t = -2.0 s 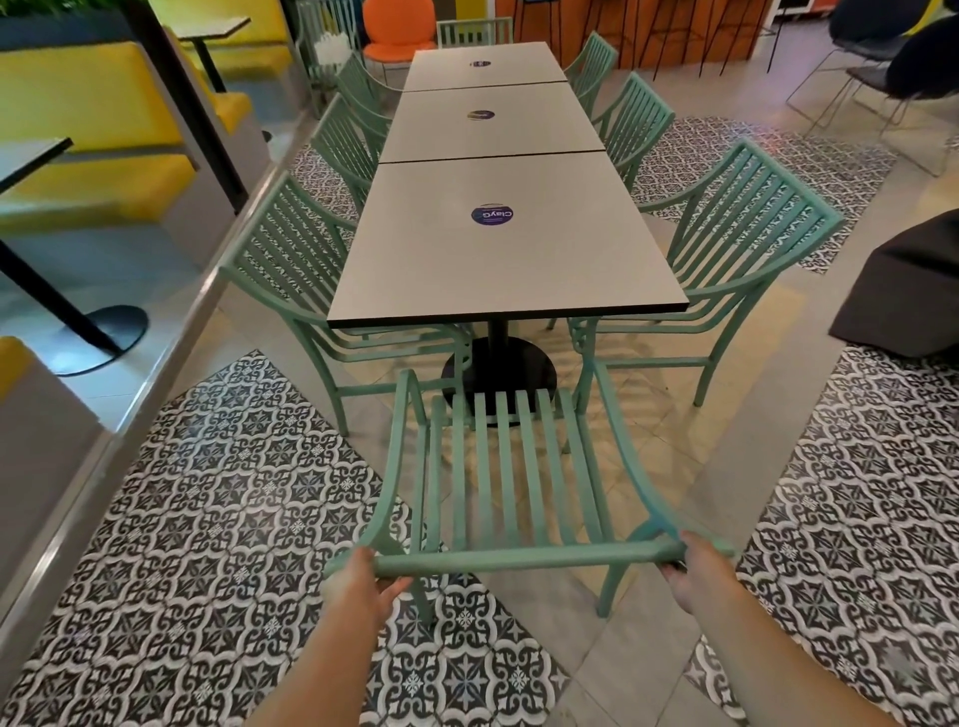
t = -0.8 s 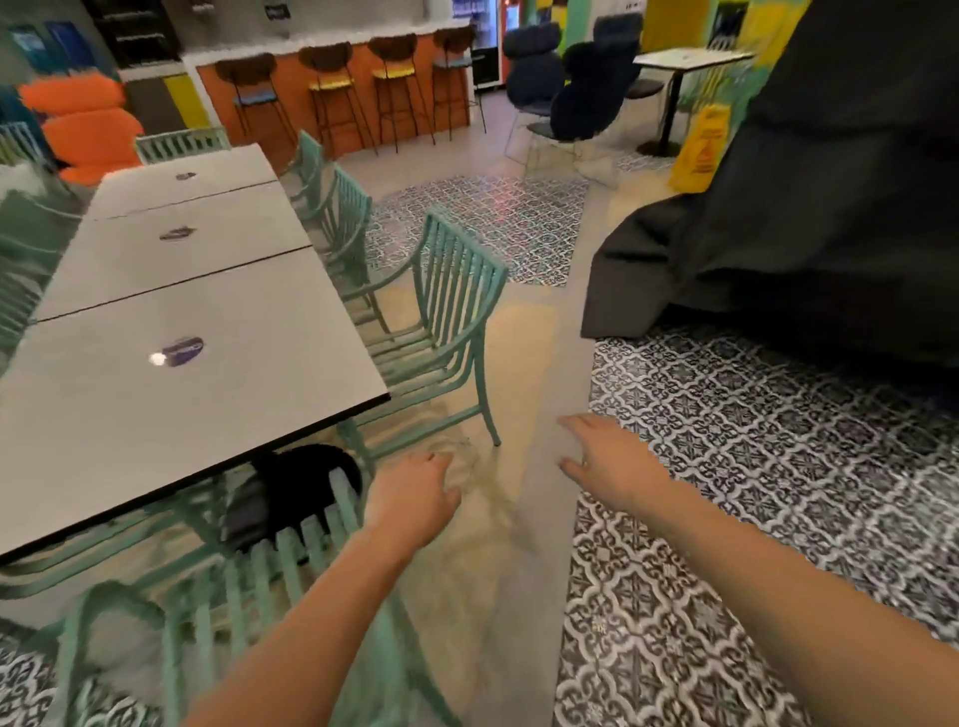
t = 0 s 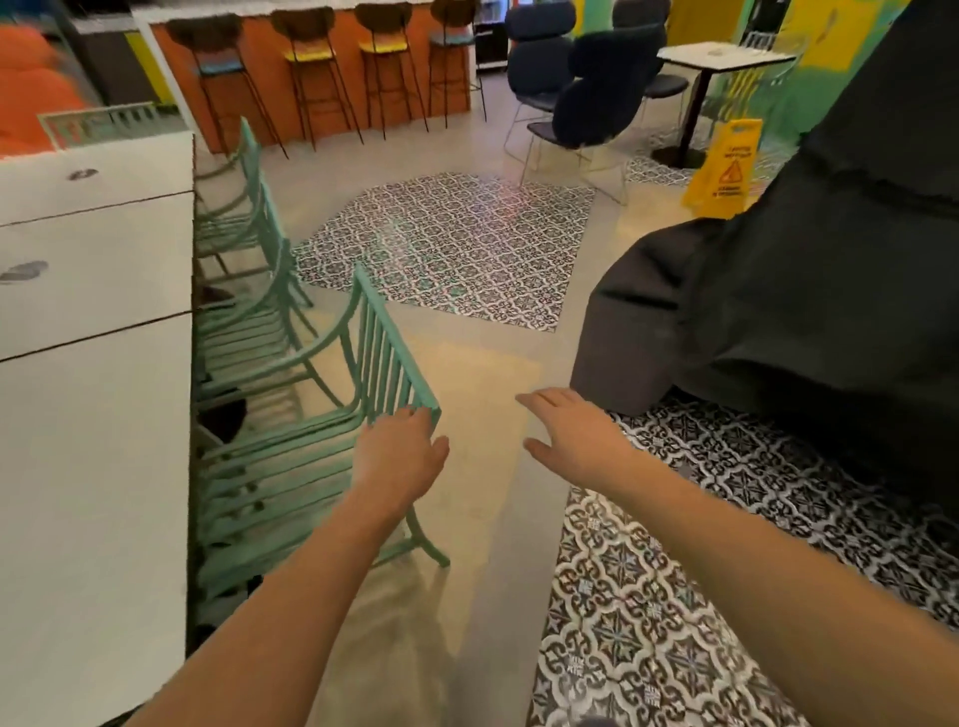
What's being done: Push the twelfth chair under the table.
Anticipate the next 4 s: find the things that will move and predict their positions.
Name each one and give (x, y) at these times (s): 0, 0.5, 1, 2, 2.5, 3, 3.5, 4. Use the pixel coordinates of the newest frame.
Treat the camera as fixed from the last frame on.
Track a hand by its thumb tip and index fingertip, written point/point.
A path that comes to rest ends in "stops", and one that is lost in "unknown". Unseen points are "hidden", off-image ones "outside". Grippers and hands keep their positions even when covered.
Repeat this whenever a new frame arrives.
green slatted armchair: (315, 450) (336, 416) (326, 429) (313, 449) (284, 468) (270, 482) (268, 481) (270, 493)
left hand: (443, 432)/(426, 421) (429, 342)/(407, 342) (406, 341)/(394, 354) (381, 359)/(374, 373) (346, 375)/(340, 387) (329, 383)/(324, 394) (338, 447)/(363, 477) (335, 459)/(345, 488)
right hand: (524, 435)/(518, 389) (466, 311)/(443, 288) (388, 308)/(359, 300) (355, 303)/(343, 312) (324, 315)/(311, 325) (306, 325)/(293, 332) (285, 293)/(300, 291) (289, 308)/(295, 314)

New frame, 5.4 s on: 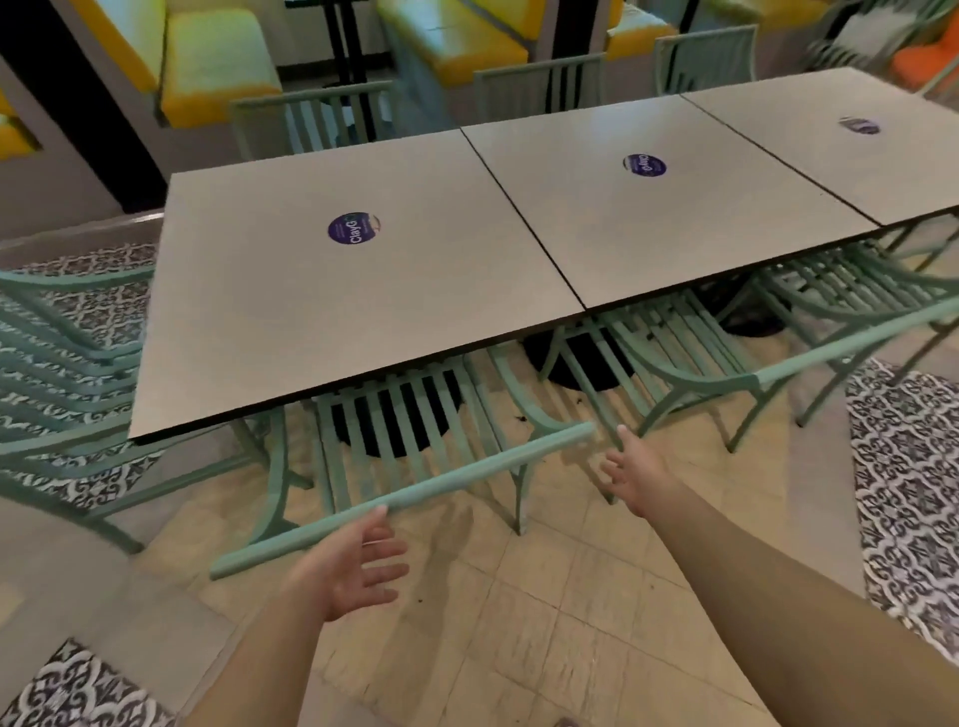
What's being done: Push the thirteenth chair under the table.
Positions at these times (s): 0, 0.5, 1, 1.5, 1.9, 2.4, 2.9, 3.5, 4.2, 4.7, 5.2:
green slatted armchair: (697, 360) (697, 360) (697, 360) (697, 362) (691, 363) (689, 365) (685, 370) (676, 355) stops
left hand: (391, 511)/(398, 539) (665, 421)/(657, 440) (810, 350)/(811, 393) (774, 361)/(783, 371) (782, 364)/(765, 375) (769, 364)/(752, 375) (766, 369)/(743, 391) outside outside outside outside
right hand: (617, 428)/(611, 444) (938, 440)/(910, 458) outside/(944, 355) outside/(951, 310) outside/(952, 312) (958, 302)/(949, 312) outside/(955, 310) outside outside outside outside

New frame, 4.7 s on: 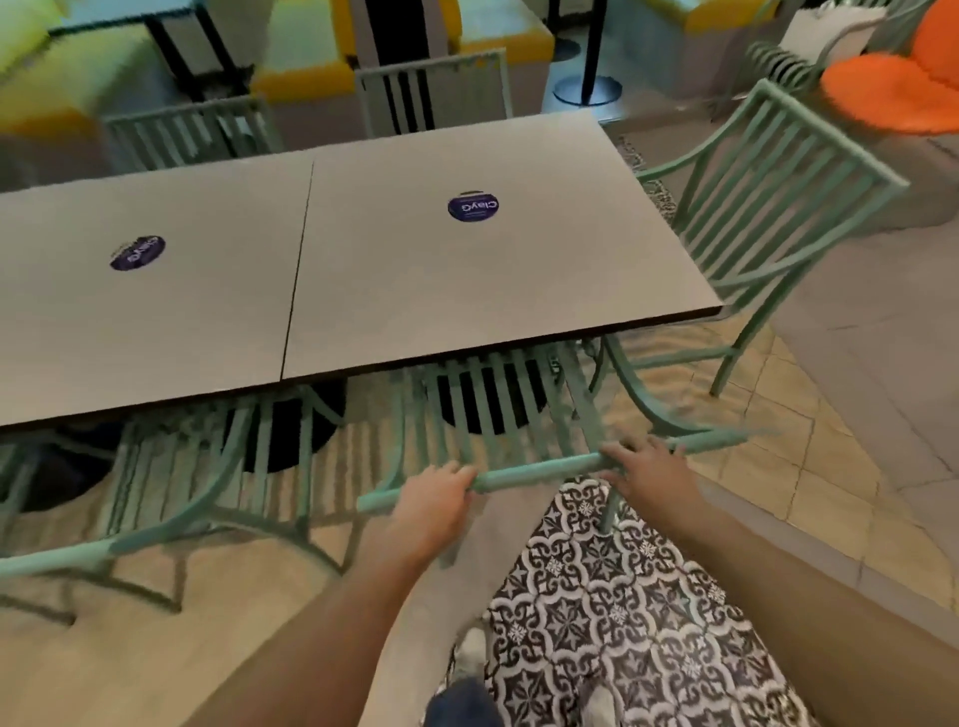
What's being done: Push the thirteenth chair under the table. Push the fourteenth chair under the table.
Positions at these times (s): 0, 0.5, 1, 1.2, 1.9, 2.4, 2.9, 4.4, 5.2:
green slatted armchair: (517, 427) (518, 427) (747, 253) stops
green slatted armchair: (749, 225) (749, 225) (749, 225) (749, 225) (749, 225) (732, 201) (713, 212) (730, 213) (732, 222)
left hand: (473, 485)/(476, 469) (476, 480)/(479, 470) (557, 388)/(547, 384) (671, 364)/(655, 355) (940, 195)/(915, 204) (904, 120)/(867, 127) (861, 124)/(840, 132) (870, 143)/(855, 156) (914, 179)/(906, 200)
right hand: (598, 472)/(594, 452) (602, 464)/(595, 454) (770, 395)/(781, 368) (885, 363)/(900, 341) outside (943, 108)/(926, 87) (870, 100)/(843, 90) (836, 80)/(806, 101) (789, 84)/(775, 90)

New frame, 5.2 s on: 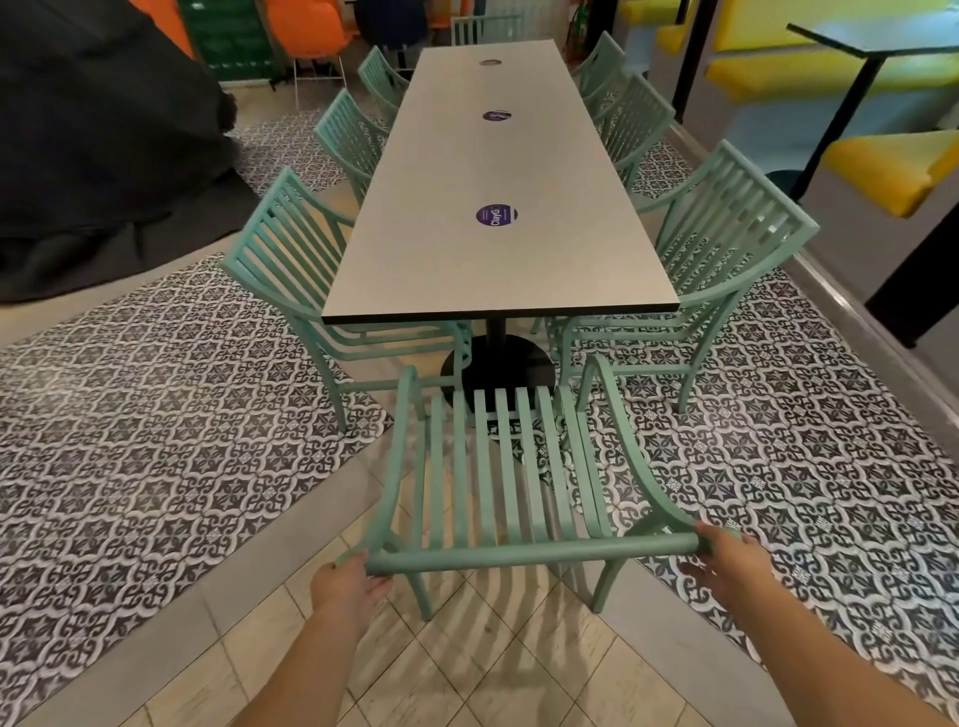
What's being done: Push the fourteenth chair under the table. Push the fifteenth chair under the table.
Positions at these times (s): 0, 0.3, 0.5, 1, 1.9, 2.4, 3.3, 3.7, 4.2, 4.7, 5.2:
green slatted armchair: (509, 483) (504, 480) (505, 481) (508, 487) (703, 303) stops
green slatted armchair: (707, 258) (707, 258) (707, 258) (707, 258) (707, 258) (707, 258) (707, 258) (707, 258) (689, 232) (687, 239) (682, 242)
left hand: (369, 555)/(363, 560) (365, 551)/(360, 558) (362, 552)/(356, 559) (367, 560)/(360, 566) (522, 460)/(513, 433) (803, 428)/(777, 413) (879, 235)/(852, 235) (859, 195)/(831, 198) (791, 185)/(767, 185) (777, 188)/(761, 196) (780, 192)/(763, 204)
right hand: (694, 528)/(710, 531) (690, 531)/(703, 534) (689, 532)/(703, 535) (702, 541)/(712, 545) (720, 501)/(750, 459) (906, 463)/(908, 413) (944, 222)/(940, 201) (913, 172)/(896, 159) (800, 158)/(779, 145) (764, 167)/(742, 168) (755, 160)/(732, 167)

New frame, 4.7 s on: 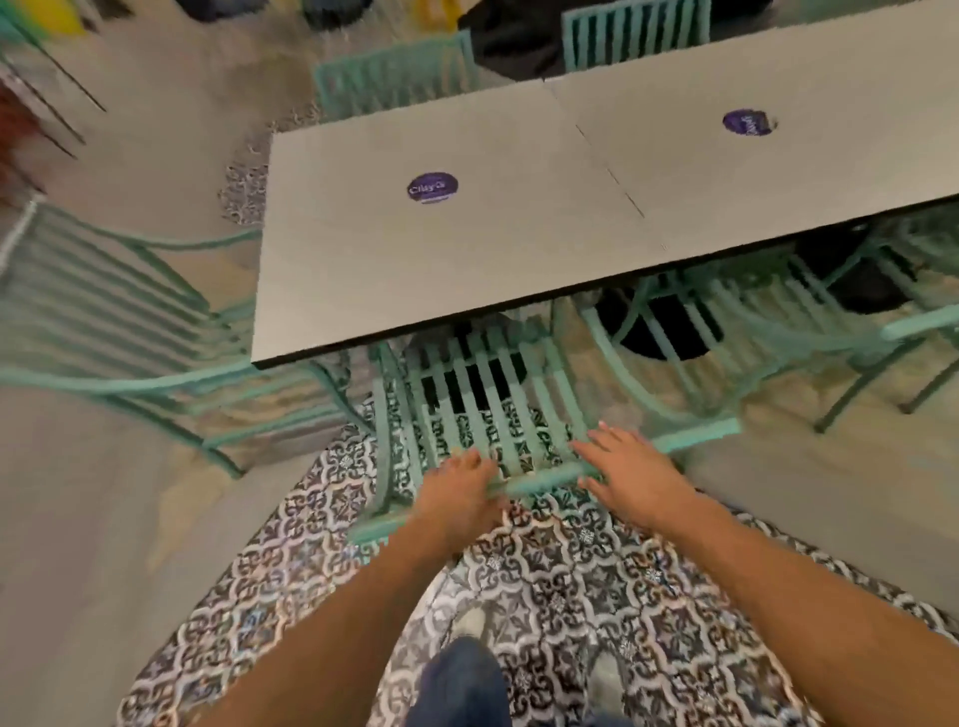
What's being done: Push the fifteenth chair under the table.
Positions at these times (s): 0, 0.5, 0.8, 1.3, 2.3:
green slatted armchair: (509, 427) (503, 421) (502, 405) (487, 396) (496, 404)
left hand: (506, 496)/(493, 472) (480, 494)/(475, 479) (468, 463)/(465, 454) (450, 446)/(449, 432) (345, 454)/(354, 487)
right hand: (576, 474)/(568, 433) (608, 459)/(599, 427) (591, 428)/(591, 402) (569, 411)/(569, 388) (650, 376)/(667, 383)

